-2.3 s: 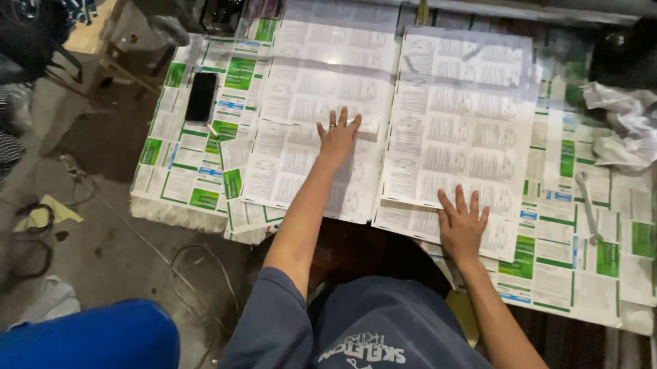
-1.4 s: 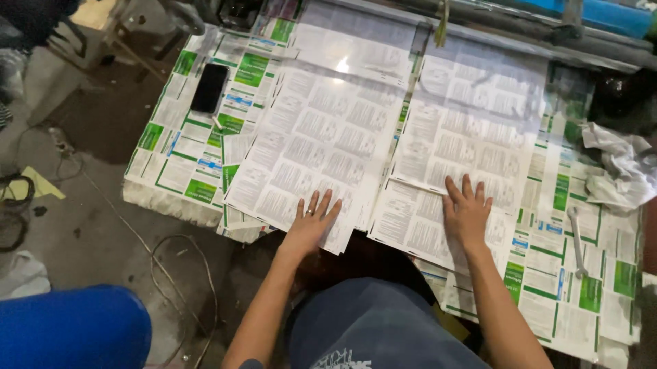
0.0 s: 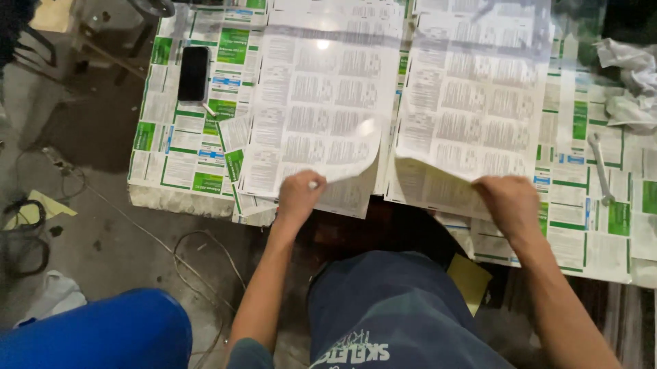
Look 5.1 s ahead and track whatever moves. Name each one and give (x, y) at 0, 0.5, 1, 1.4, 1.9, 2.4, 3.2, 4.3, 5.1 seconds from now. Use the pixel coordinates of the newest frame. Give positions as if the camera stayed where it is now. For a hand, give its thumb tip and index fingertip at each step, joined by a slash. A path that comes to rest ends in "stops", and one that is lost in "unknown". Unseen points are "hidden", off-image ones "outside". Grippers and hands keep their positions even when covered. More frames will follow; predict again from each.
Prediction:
white printed sheet: (323, 103) (319, 90) (334, 62) (337, 38) (331, 9) (331, 9) hidden hidden hidden
white printed sheet: (470, 108) (488, 100) (487, 106) (488, 106) (478, 80) (468, 63) (472, 31) hidden hidden
white printed sheet: hidden (361, 184) (361, 184) (361, 184) (361, 184) (337, 104) (330, 90) (330, 93) (335, 43)
white printed sheet: hidden hidden hidden hidden (473, 160) (473, 160) (473, 160) (487, 110) (480, 109)
left hand: (322, 181)/(321, 181) (328, 191)/(335, 176) (331, 159)/(334, 146) (337, 128)/(341, 123) (344, 156)/(341, 131) (304, 207)/(314, 187) (311, 198)/(315, 187) (318, 194)/(322, 178) (327, 138)/(332, 122)
right hand: (476, 193)/(474, 190) (467, 205)/(463, 187) (464, 209)/(460, 192) (464, 210)/(460, 191) (461, 184)/(455, 164) (454, 156)/(455, 137) (439, 160)/(450, 128) (463, 200)/(457, 182) (455, 210)/(456, 188)

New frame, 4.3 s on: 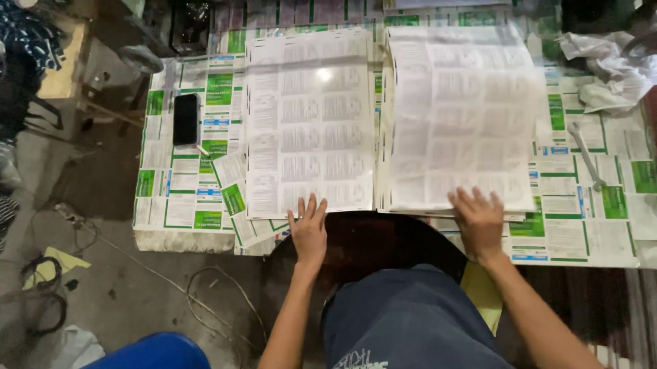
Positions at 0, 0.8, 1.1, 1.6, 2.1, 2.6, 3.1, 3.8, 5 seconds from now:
white printed sheet: (311, 123) (316, 75) (314, 72) (309, 75) (311, 42) (311, 42) hidden hidden hidden
white printed sheet: (462, 121) (460, 119) (455, 120) (446, 108) (452, 87) (448, 78) (451, 65) (455, 39) hidden
white printed sheet: hidden (293, 186) (293, 186) (293, 186) (293, 186) (302, 148) (306, 134) (310, 125) (317, 119)
white printed sheet: hidden hidden hidden hidden (430, 195) (430, 195) (430, 195) (455, 141) (484, 123)
left hand: (321, 214)/(323, 198) (324, 159)/(328, 143) (328, 148)/(331, 131) (343, 161)/(333, 140) (350, 202)/(338, 171) (333, 222)/(332, 195) (329, 214)/(329, 202) (322, 208)/(326, 199) (329, 207)/(334, 187)
right hand: (463, 206)/(454, 189) (458, 216)/(455, 195) (458, 216)/(456, 195) (456, 201)/(454, 181) (457, 179)/(455, 159) (453, 159)/(451, 140) (449, 135)/(450, 114) (454, 229)/(442, 196) (467, 221)/(462, 206)

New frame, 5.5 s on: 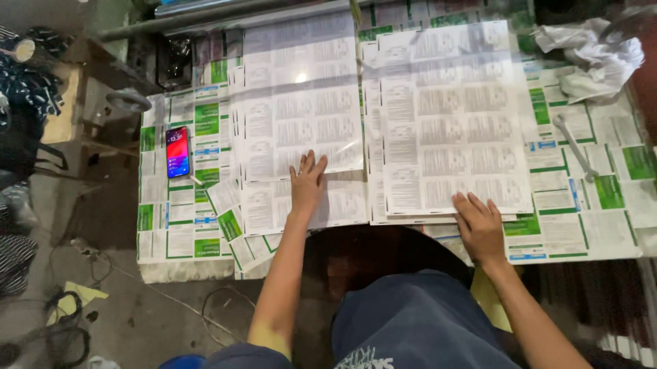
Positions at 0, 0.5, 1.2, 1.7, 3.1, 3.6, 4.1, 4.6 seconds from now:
white printed sheet: (303, 97) (300, 77) (294, 62) hidden hidden hidden hidden hidden
white printed sheet: (454, 118) (442, 119) (415, 100) (413, 84) hidden hidden hidden hidden
white printed sheet: (282, 205) (282, 205) (288, 167) (279, 155) (267, 155) (280, 146) (288, 103) (295, 77)
white printed sheet: hidden hidden (413, 203) (413, 203) (423, 141) (416, 136) (428, 128) (438, 117)
left hand: (323, 176)/(324, 158) (322, 149)/(320, 128) (336, 239)/(332, 214) (330, 227)/(330, 208) (305, 203)/(306, 189) (318, 215)/(319, 202) (316, 173)/(320, 159) (313, 145)/(318, 125)
right hand: (456, 216)/(455, 198) (457, 218)/(452, 199) (444, 193)/(441, 170) (441, 154)/(438, 132) (477, 183)/(480, 186) (460, 212)/(459, 206) (449, 215)/(449, 196) (444, 217)/(446, 196)

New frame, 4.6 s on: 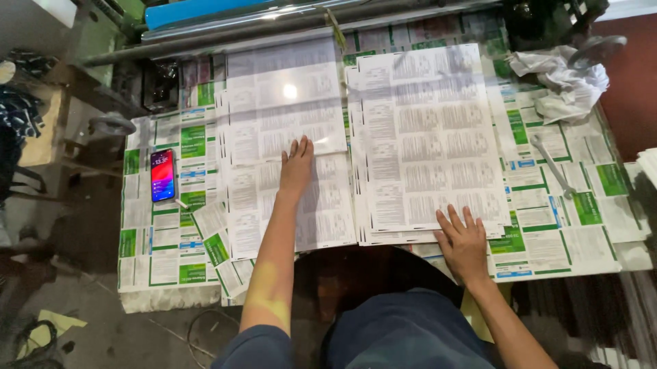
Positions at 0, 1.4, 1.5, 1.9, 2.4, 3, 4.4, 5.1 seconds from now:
white printed sheet: (431, 138) (395, 91) (395, 91) (395, 91) (395, 91) hidden hidden hidden
white printed sheet: (313, 205) (288, 159) (287, 158) (288, 158) (285, 156) (285, 123) (269, 78) hidden
white printed sheet: hidden (421, 184) (421, 184) (424, 157) (424, 139) (423, 137) (403, 110) (403, 88)
white printed sheet: hidden hidden hidden hidden hidden (275, 227) (282, 178) (279, 171)
left hand: (306, 162)/(310, 143) (308, 242)/(311, 231) (308, 243)/(310, 231) (309, 237)/(312, 222) (314, 241)/(316, 221) (312, 200)/(314, 185) (321, 256)/(312, 225) (315, 250)/(312, 229)
right hand: (437, 232)/(439, 211) (413, 194)/(417, 160) (416, 224)/(418, 180) (440, 227)/(428, 206) (441, 221)/(428, 201) (429, 228)/(433, 203) (418, 201)/(420, 172) (411, 167)/(415, 136)

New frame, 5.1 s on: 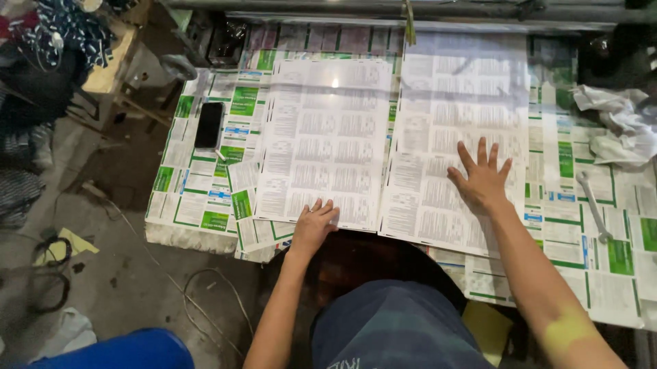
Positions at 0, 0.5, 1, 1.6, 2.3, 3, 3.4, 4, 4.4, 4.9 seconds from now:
white printed sheet: (462, 94) (466, 81) hidden hidden hidden hidden hidden hidden hidden hidden
white printed sheet: (323, 144) (329, 135) (325, 128) (330, 116) (333, 88) (336, 57) (336, 57) hidden hidden hidden
white printed sheet: (441, 203) (441, 203) (470, 140) (461, 143) (459, 143) (456, 122) (452, 110) (455, 93) (449, 68) (449, 68)
white printed sheet: hidden hidden hidden (328, 155) (328, 155) (328, 155) (313, 142) (320, 135) (313, 128) (292, 136)
white printed sheet: hidden hidden hidden hidden hidden (422, 205) (422, 205) (422, 205) (422, 205) (432, 149)
left hand: (335, 229)/(337, 209) (331, 218)/(333, 214) (317, 200)/(322, 182) (331, 199)/(339, 182) (341, 153)/(346, 140) (349, 234)/(333, 199) (341, 232)/(338, 204) (332, 226)/(333, 214) (329, 220)/(330, 216) (329, 217)/(332, 205)
right hand: (448, 173)/(460, 145) (442, 254)/(445, 207) (484, 209)/(482, 200) (459, 236)/(454, 216) (457, 239)/(453, 220) (447, 221)/(451, 198) (446, 203)/(450, 179) (445, 169)/(451, 145) (432, 246)/(439, 194) (466, 227)/(461, 217)

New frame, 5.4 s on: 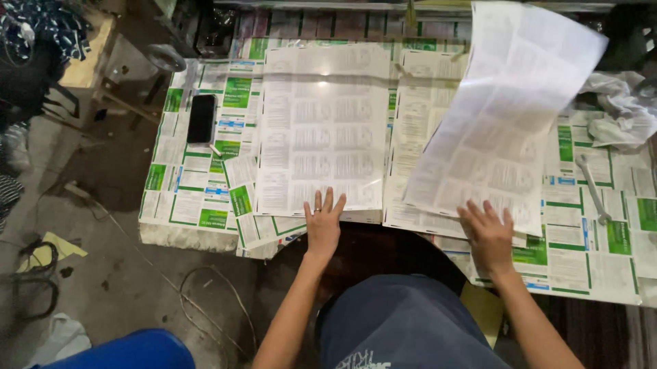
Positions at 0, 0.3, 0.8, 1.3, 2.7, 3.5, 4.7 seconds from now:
white printed sheet: (323, 128) (334, 107) (342, 75) (346, 63) hidden hidden hidden
white printed sheet: (498, 118) (475, 134) (489, 136) (496, 131) (468, 90) (472, 58) hidden
white printed sheet: hidden (353, 189) (353, 189) (353, 189) (326, 132) (328, 131) (337, 122)
white printed sheet: hidden hidden hidden hidden (455, 184) (455, 184) (486, 137)
left hand: (333, 214)/(343, 193) (332, 191)/(340, 173) (333, 155)/(340, 140) (332, 141)/(341, 121) (330, 236)/(331, 208) (326, 228)/(330, 207) (324, 211)/(323, 210)
right hand: (467, 226)/(463, 206) (463, 226)/(460, 215) (456, 231)/(453, 209) (446, 237)/(452, 213) (438, 189)/(447, 162) (437, 133)/(448, 106) (460, 229)/(448, 210)

